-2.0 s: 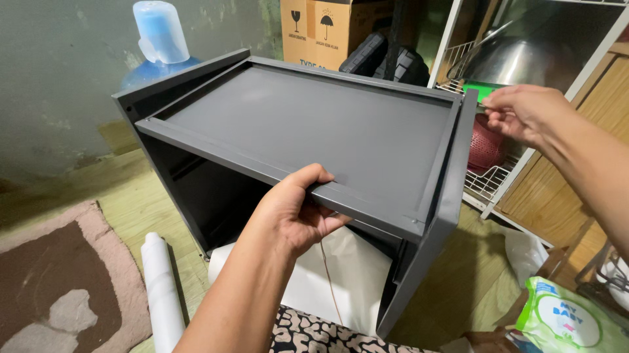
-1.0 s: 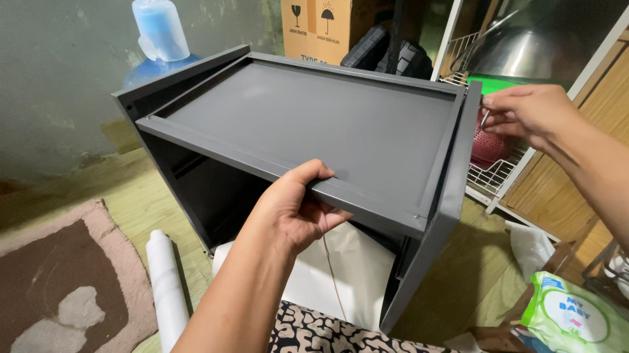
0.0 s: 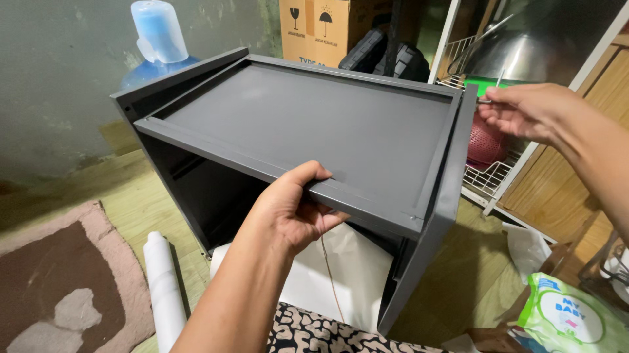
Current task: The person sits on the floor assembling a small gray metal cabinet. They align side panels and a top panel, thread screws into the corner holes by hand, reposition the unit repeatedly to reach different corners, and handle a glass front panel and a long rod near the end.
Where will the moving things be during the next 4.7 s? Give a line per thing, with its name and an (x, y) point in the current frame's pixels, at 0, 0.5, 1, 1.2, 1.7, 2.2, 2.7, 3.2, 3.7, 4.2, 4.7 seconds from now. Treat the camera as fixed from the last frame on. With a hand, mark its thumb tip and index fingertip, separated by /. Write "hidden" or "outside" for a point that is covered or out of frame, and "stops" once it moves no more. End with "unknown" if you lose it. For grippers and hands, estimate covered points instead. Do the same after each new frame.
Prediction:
small metal hex key: (495, 88) (483, 105) (479, 120) (484, 105) (482, 110) (495, 90) (484, 102) (478, 109) (482, 100) (494, 85) (481, 102)
right hand: (491, 93)/(488, 101) (490, 107)/(482, 99) (487, 105)/(483, 107) (479, 98)/(480, 101) (491, 111)/(483, 98) (490, 97)/(483, 100) (487, 96)/(488, 94) (483, 103)/(478, 105) (483, 91)/(482, 95) (488, 94)/(484, 98) (487, 96)/(484, 98)

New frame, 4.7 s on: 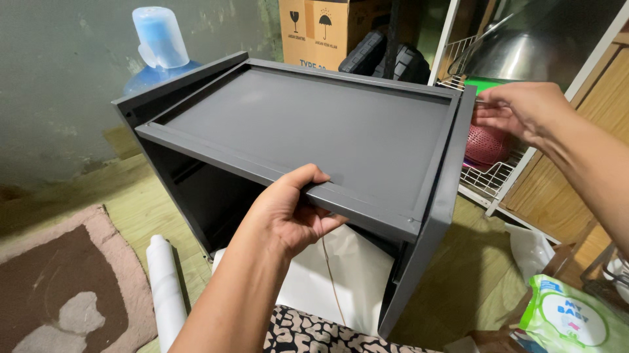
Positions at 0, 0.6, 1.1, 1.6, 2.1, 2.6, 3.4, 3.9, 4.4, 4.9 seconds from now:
small metal hex key: (482, 102) (479, 109) (483, 100) (491, 89) (480, 103) (482, 109) (474, 80) (504, 94) (494, 92) (489, 104)
right hand: (488, 96)/(485, 99) (487, 103)/(481, 103) (495, 102)/(484, 98) (483, 94)/(485, 94) (485, 105)/(480, 98) (481, 101)/(486, 102) (486, 96)/(484, 95) (499, 99)/(499, 99) (489, 95)/(492, 94) (490, 100)/(491, 97)

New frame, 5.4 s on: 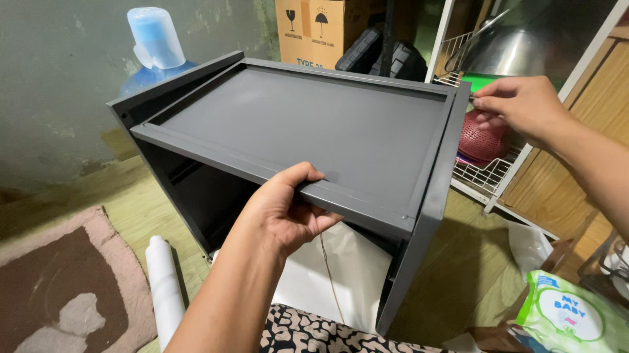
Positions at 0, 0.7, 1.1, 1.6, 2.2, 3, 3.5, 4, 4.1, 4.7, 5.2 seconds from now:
small metal hex key: (473, 98) (476, 98) (473, 100) (488, 86) (491, 76) (472, 104) (485, 99) (485, 112) (487, 112) (476, 114) (478, 101)
right hand: (481, 101)/(477, 99) (475, 93)/(479, 96) (485, 97)/(478, 92) (487, 94)/(483, 94) (486, 89)/(483, 93) (480, 105)/(476, 100) (486, 111)/(488, 97) (489, 106)/(489, 101) (488, 101)/(490, 98) (486, 103)/(486, 100) (483, 97)/(484, 96)

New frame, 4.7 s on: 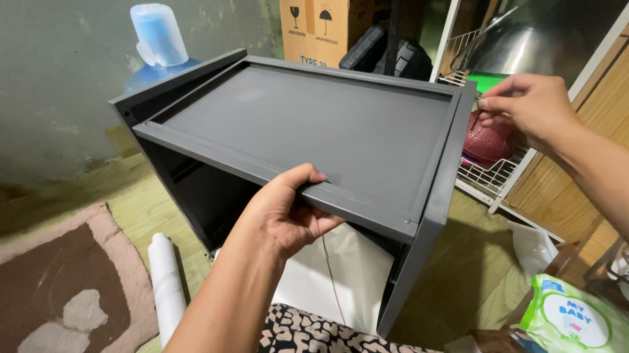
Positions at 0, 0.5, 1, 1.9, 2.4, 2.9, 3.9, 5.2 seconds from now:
small metal hex key: (478, 113) (481, 99) (478, 99) (484, 89) (501, 84) (484, 95) (495, 85) (482, 99)
right hand: (488, 101)/(488, 98) (485, 95)/(487, 94) (491, 101)/(480, 94) (487, 84)/(485, 89) (493, 87)/(491, 86) (486, 91)/(487, 88) (487, 87)/(486, 89) (478, 94)/(482, 101)

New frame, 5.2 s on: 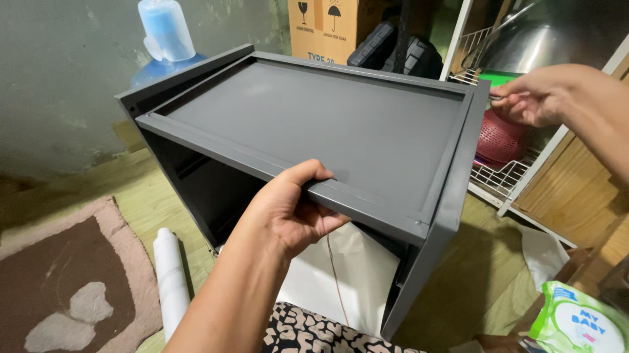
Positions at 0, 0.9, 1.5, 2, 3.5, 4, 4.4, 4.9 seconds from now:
gray metal top panel: (314, 128) (311, 129) (312, 127) (311, 126) (305, 135) (300, 136) stops
small metal hex key: (496, 98) (492, 97) (494, 96) (492, 116) (517, 258) outside outside outside
left hand: (326, 170)/(328, 174) (324, 172)/(323, 175) (325, 170)/(324, 173) (326, 166)/(326, 170) (330, 195)/(327, 201) (327, 205)/(330, 214) (322, 230)/(326, 230) (421, 208)/(427, 190)
right hand: (493, 93)/(497, 100) (496, 100)/(485, 94) (498, 101)/(491, 101) (494, 100)/(486, 108) (511, 202)/(497, 201) (588, 272)/(566, 269) outside/(616, 291) outside

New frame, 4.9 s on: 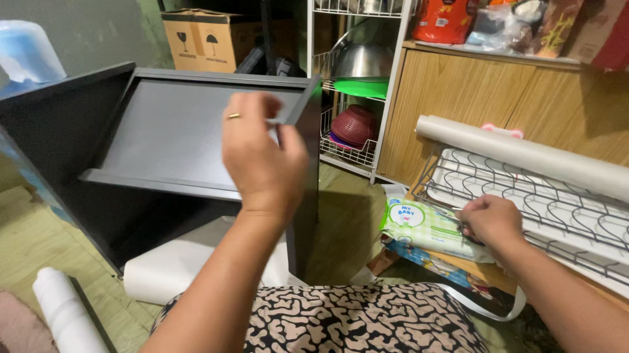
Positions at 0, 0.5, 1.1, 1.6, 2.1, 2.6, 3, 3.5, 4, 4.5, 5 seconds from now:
gray metal top panel: (192, 134) (192, 134) (192, 134) (192, 134) (192, 134) (192, 134) (192, 134) (192, 134) (192, 134) (209, 135) (204, 133)
silver screw: hidden hidden (570, 287) (570, 287) (570, 287) (581, 280) (530, 206) (375, 167) (345, 160) (307, 152) (305, 154)
left hand: (279, 127)/(276, 113) (412, 182)/(395, 143) (564, 261)/(545, 235) (447, 252)/(435, 241) (438, 263)/(428, 255) (433, 261)/(426, 253) (473, 218)/(463, 207) (374, 178)/(368, 177) (254, 172)/(244, 159) (268, 194)/(275, 204) (262, 189)/(268, 193)
right hand: (459, 216)/(464, 215) (493, 223)/(493, 220) outside (513, 232)/(508, 230) (564, 288)/(565, 289) (577, 295)/(577, 282) (541, 192)/(526, 195) (397, 156)/(386, 165) (353, 162)/(350, 162) (320, 150)/(318, 151) (318, 150)/(317, 152)

